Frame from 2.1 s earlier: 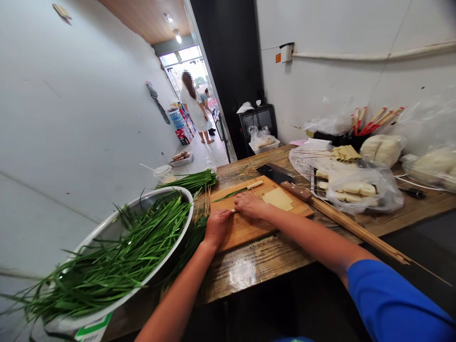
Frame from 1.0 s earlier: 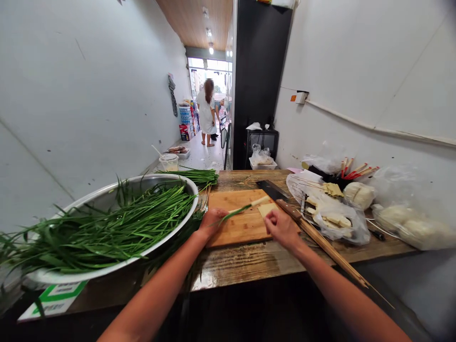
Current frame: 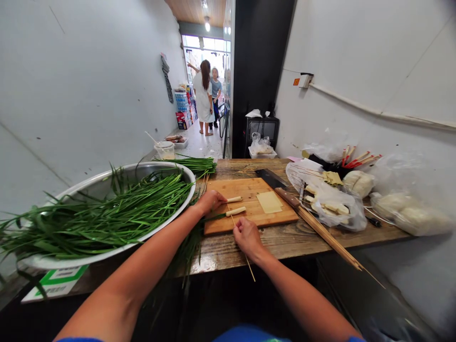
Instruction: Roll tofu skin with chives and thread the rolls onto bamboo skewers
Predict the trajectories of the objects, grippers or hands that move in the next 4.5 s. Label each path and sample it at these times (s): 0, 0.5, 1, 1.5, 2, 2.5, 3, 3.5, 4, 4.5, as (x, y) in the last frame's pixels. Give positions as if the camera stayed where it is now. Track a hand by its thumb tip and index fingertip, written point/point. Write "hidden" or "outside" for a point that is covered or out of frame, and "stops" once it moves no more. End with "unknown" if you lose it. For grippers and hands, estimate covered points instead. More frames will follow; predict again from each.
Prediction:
bamboo skewer: (243, 248) (243, 249) (240, 247) (238, 245) (234, 243) (232, 241) (232, 238) (230, 230) (235, 232) (244, 217)
tofu skin chive roll: (236, 211) (236, 212) (235, 211) (234, 210) (233, 209) (233, 208) (233, 206) (232, 202) stops
left hand: (225, 202)/(228, 204) (223, 201)/(226, 202) (224, 202)/(227, 203) (223, 201)/(227, 202) (223, 201)/(227, 202) (223, 201)/(227, 201) (222, 200)/(227, 201) (223, 200)/(227, 202) (217, 207)/(222, 206) (220, 210)/(223, 212)
right hand: (238, 227)/(236, 230) (237, 228)/(235, 231) (236, 227)/(233, 230) (235, 226)/(232, 228) (234, 224)/(231, 225) (233, 222)/(230, 223) (232, 219)/(230, 220) (230, 215)/(230, 214) (235, 225)/(235, 225) (247, 216)/(244, 220)

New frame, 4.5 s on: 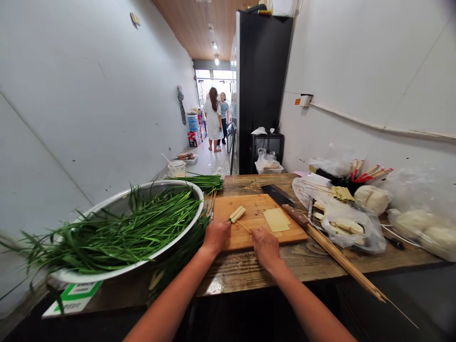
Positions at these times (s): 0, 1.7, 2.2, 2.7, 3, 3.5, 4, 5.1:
bamboo skewer: (252, 235) (243, 191) stops
tofu skin chive roll: (239, 216) (255, 196) stops
tofu skin chive roll: (237, 212) (253, 193) stops
tofu skin sheet: (276, 219) (275, 211) (246, 223) (235, 231) (236, 234) stops
left hand: (228, 226)/(231, 229) (237, 327)/(263, 326) unknown
right hand: (254, 234)/(252, 238) (282, 203)/(279, 204) (241, 241)/(241, 234) (232, 235)/(231, 230) (186, 203)/(187, 205) (182, 206)/(183, 207) (183, 196)/(185, 200) (183, 197)/(184, 198)

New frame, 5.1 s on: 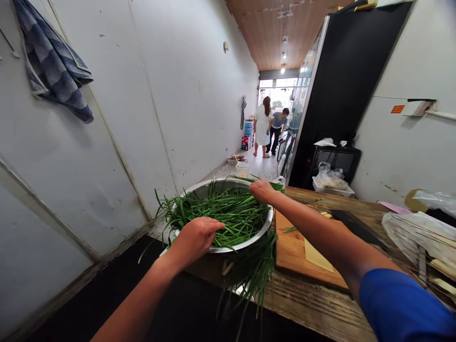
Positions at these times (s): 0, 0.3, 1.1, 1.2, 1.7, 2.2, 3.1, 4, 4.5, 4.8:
tofu skin sheet: (317, 255) (317, 255) (317, 255) (317, 255) (317, 255) (317, 255) (317, 255) (317, 255) (326, 241) (326, 241)
small bunch of chives: (246, 192) (246, 193) (420, 273) (423, 277) (407, 277) (383, 281) (389, 274) (331, 245) (324, 250) (325, 252)
left hand: (215, 229)/(227, 227) (234, 212)/(241, 207) (403, 274)/(389, 283) (413, 283)/(394, 288) (409, 289)/(383, 292) (374, 281)/(366, 290) (384, 271)/(377, 280) (339, 247)/(329, 251) (320, 247)/(326, 250) (324, 250)/(324, 254)
right hand: (255, 194)/(254, 195) (259, 193)/(260, 196) outside/(432, 267) outside/(442, 256) (436, 296)/(419, 261) (396, 294)/(387, 282) (410, 273)/(394, 275) (339, 250)/(330, 244) (333, 252)/(329, 257) (331, 254)/(333, 262)

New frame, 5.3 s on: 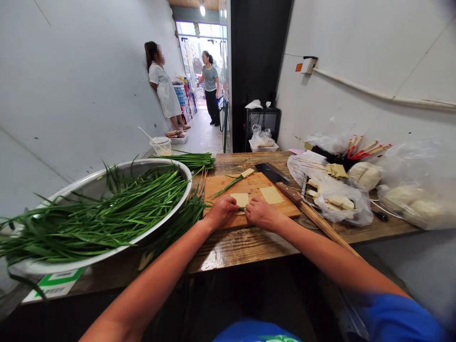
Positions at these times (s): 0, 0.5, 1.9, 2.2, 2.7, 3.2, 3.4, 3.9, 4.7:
right hand: (247, 213)/(247, 214) (249, 210)/(248, 212) (244, 211)/(240, 210) (243, 212)/(239, 210) (242, 209)/(243, 212) stops

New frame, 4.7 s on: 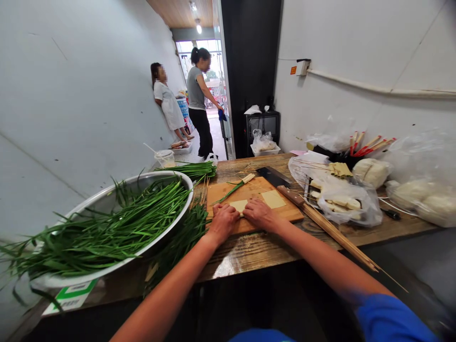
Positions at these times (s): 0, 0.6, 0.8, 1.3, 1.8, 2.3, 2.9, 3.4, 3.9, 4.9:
left hand: (240, 216)/(238, 221) (238, 216)/(239, 219) (238, 214)/(239, 218) (237, 212)/(239, 216) (237, 212)/(238, 217) (237, 215)/(238, 216) (237, 213)/(238, 212) (236, 207)/(235, 211) (232, 205)/(232, 212) (236, 202)/(235, 205)
right hand: (245, 214)/(247, 216) (245, 213)/(247, 217) (244, 213)/(246, 217) (246, 211)/(243, 214) (245, 215)/(247, 215) (245, 213)/(248, 214) (243, 208)/(246, 212) (242, 210)/(243, 210) (241, 204)/(242, 206) (240, 201)/(243, 203)

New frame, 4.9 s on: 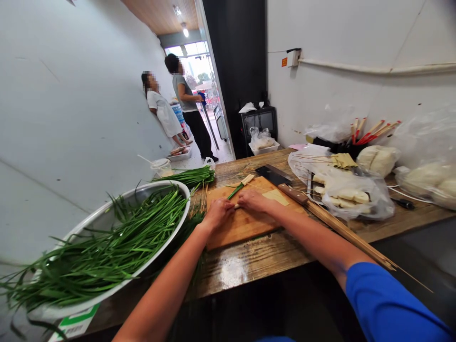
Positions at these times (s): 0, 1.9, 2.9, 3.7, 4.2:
bamboo skewer: (237, 179) (259, 183) (264, 278) (256, 266) (254, 265)
tofu skin chive roll: (249, 181) (247, 179) (247, 230) (242, 223) (242, 221)
tofu skin chive roll: (247, 178) (247, 176) (245, 225) (242, 218) (241, 216)
right hand: (240, 205)/(244, 206) (253, 181)/(251, 180) (252, 251)/(245, 243) (245, 242)/(240, 241) (245, 240)/(240, 242)

